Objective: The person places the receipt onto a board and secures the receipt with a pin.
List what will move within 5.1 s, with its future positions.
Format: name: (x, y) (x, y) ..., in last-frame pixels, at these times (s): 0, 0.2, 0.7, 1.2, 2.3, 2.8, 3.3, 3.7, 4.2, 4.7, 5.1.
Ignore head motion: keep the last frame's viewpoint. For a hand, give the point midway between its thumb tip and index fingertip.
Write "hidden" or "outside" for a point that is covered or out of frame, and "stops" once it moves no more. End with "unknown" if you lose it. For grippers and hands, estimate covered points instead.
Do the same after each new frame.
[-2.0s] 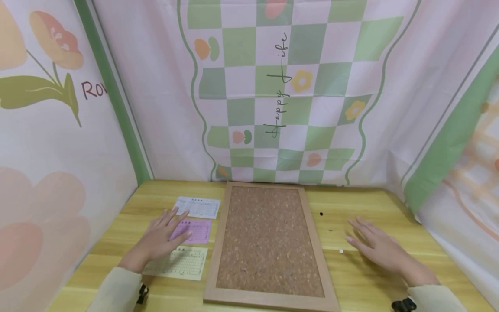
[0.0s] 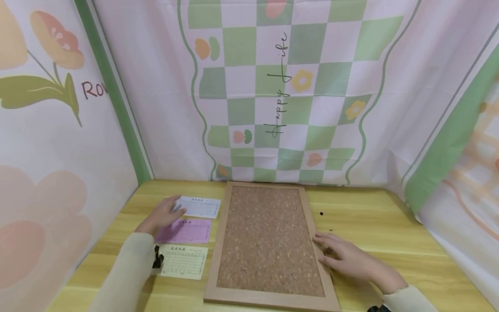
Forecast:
white paper receipt: (197, 207) (197, 207) (197, 207) (197, 207) (198, 206) (199, 206) (199, 205) (199, 204) (197, 202) (196, 199) (196, 197)
left hand: (194, 202) (195, 201) (196, 200) (195, 200) (195, 202) (196, 201) (195, 201) (193, 201) (187, 199) (185, 194) (185, 191)

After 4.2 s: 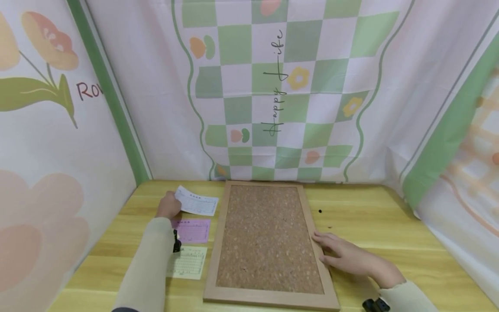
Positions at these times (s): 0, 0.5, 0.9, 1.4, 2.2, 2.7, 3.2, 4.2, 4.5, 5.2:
white paper receipt: (196, 202) (194, 199) (194, 196) (195, 195) (205, 193) (215, 194) (226, 194) (244, 195) (249, 194) (258, 195)
left hand: (185, 199) (183, 194) (183, 191) (184, 189) (196, 190) (205, 191) (216, 192) (233, 191) (239, 191) (247, 192)
right hand: (324, 246) (325, 246) (325, 246) (325, 246) (324, 246) (324, 246) (323, 248) (303, 215) (295, 209) (291, 204)

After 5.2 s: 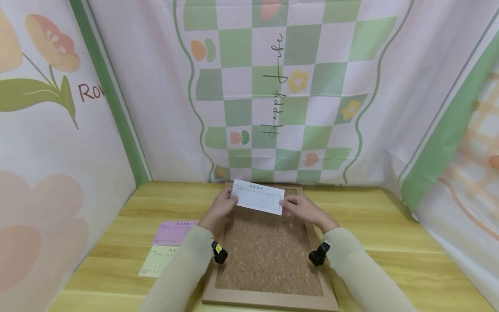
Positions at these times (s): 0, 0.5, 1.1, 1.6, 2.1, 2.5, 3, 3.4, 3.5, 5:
white paper receipt: (257, 197) (260, 198) (263, 200) (266, 202) (265, 205) stops
left hand: (247, 193) (249, 195) (251, 200) (254, 203) (252, 206) (251, 210) (252, 210) (251, 210) (250, 210) (255, 207)
right hand: (291, 205) (294, 204) (297, 205) (299, 209) (298, 211) stops

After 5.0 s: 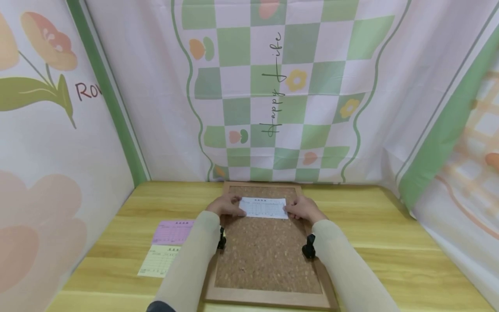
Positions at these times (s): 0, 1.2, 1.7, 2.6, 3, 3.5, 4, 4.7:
right hand: (298, 212) (300, 208) (317, 203) (331, 210) stops

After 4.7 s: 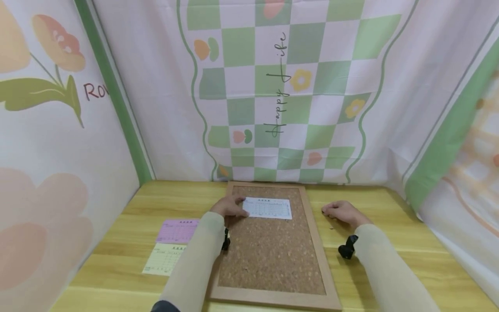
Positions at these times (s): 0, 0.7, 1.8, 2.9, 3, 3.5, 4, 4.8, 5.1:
black push pin: (323, 211) (313, 204) (275, 198) (264, 198) stops
right hand: (335, 212) (323, 203) (285, 197) (276, 197) stops

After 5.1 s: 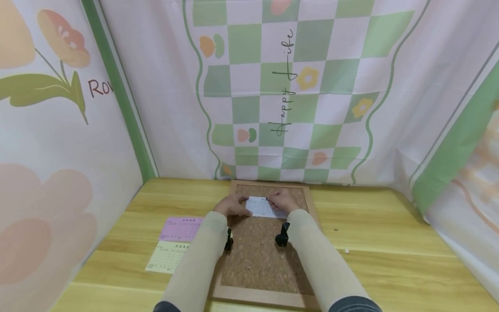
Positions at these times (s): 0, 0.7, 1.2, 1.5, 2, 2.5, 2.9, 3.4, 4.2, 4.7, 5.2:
right hand: (279, 199) (279, 199) (279, 199) (280, 200) (280, 200) (282, 201) (283, 201) (281, 200) (282, 198) (288, 201) (303, 209)

